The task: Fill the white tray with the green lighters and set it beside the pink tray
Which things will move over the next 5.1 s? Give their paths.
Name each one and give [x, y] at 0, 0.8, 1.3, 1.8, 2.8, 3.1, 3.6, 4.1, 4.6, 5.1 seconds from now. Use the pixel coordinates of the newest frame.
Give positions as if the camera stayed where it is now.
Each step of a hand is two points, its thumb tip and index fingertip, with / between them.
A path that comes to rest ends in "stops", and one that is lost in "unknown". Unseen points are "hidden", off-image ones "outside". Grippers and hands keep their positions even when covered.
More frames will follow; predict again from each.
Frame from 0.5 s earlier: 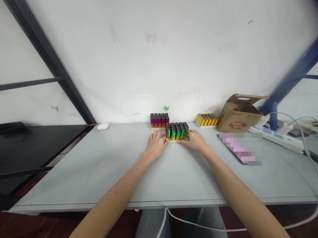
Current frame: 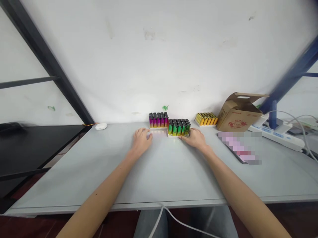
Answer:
white tray of green lighters: [179, 128] [179, 127] [181, 127] [182, 125] [178, 120] stops
right hand: [180, 136]/[188, 135] [164, 149]/[166, 137] [166, 149]/[168, 138] [182, 133]/[183, 134] [174, 128]/[187, 125] [173, 127]/[186, 124] [163, 138]/[167, 129] [162, 139]/[165, 128] [161, 138]/[163, 130] [162, 138]/[163, 132]

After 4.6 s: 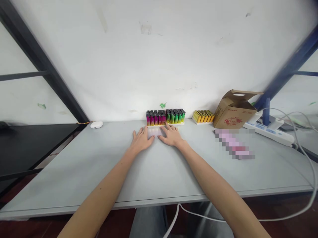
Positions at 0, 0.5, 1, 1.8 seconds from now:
left hand: [153, 135]/[148, 126] [152, 133]/[149, 125] [148, 128]/[142, 122] [152, 135]/[151, 128]

